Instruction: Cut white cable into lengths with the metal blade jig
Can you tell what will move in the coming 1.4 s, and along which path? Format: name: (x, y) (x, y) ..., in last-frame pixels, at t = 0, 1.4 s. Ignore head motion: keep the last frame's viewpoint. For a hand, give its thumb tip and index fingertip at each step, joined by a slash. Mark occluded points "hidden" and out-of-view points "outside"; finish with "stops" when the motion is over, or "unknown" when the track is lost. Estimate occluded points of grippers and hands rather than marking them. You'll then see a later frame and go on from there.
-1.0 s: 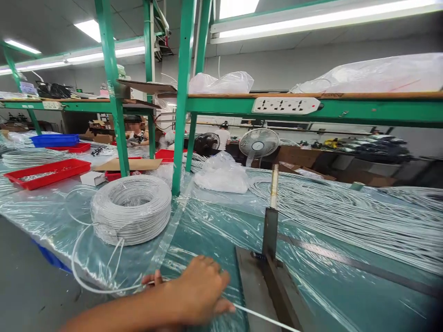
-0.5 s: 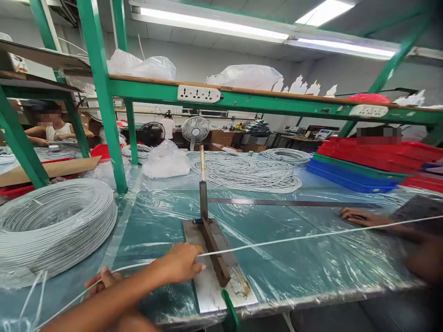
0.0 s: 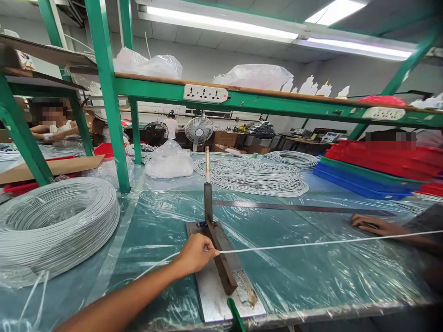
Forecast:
metal cutter blade lever with brass-coloured handle: (208, 184) (255, 235)
right hand: (146, 241)/(139, 250) (273, 237)/(259, 232)

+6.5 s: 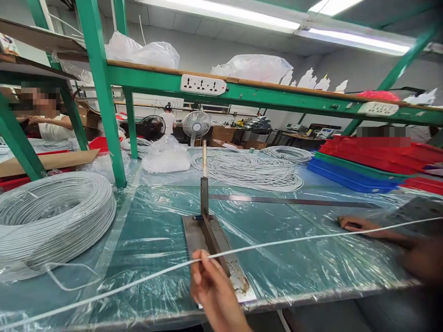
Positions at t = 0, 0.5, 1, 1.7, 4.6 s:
white cable strand: (201, 260) (169, 268) (217, 257) (209, 246) (179, 234)
right hand: (203, 253)/(190, 260) (129, 260)/(120, 289) unknown

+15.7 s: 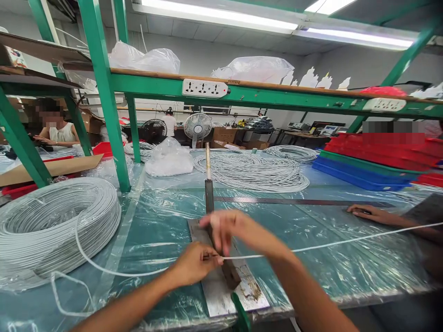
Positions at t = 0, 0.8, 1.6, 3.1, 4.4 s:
white cable strand: (223, 258) (223, 249) (221, 246) (196, 258) (245, 232)
metal cutter blade lever with brass-coloured handle: (208, 181) (217, 180) (259, 262) (207, 182) (209, 181)
left hand: (218, 258)/(222, 266) (221, 248)/(214, 254) (218, 246)/(211, 252) (199, 256)/(201, 270) (174, 252)/(173, 238)
right hand: (207, 217)/(202, 224) (230, 147)/(215, 159) (265, 282)/(274, 302) (205, 149)/(204, 157) outside

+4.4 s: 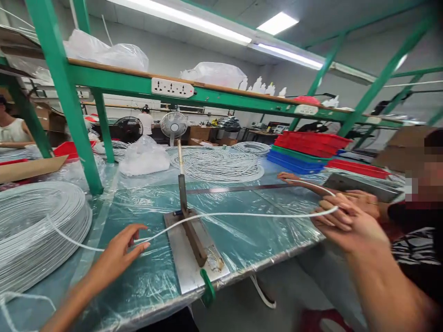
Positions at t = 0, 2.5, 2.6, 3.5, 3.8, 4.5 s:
white cable strand: (208, 215) (189, 241) (190, 240) (194, 233) stops
metal cutter blade lever with brass-coloured handle: (181, 175) (181, 175) (181, 175) (192, 176) (206, 186) (223, 241)
left hand: (147, 243)/(147, 232) (188, 243)/(187, 250) unknown

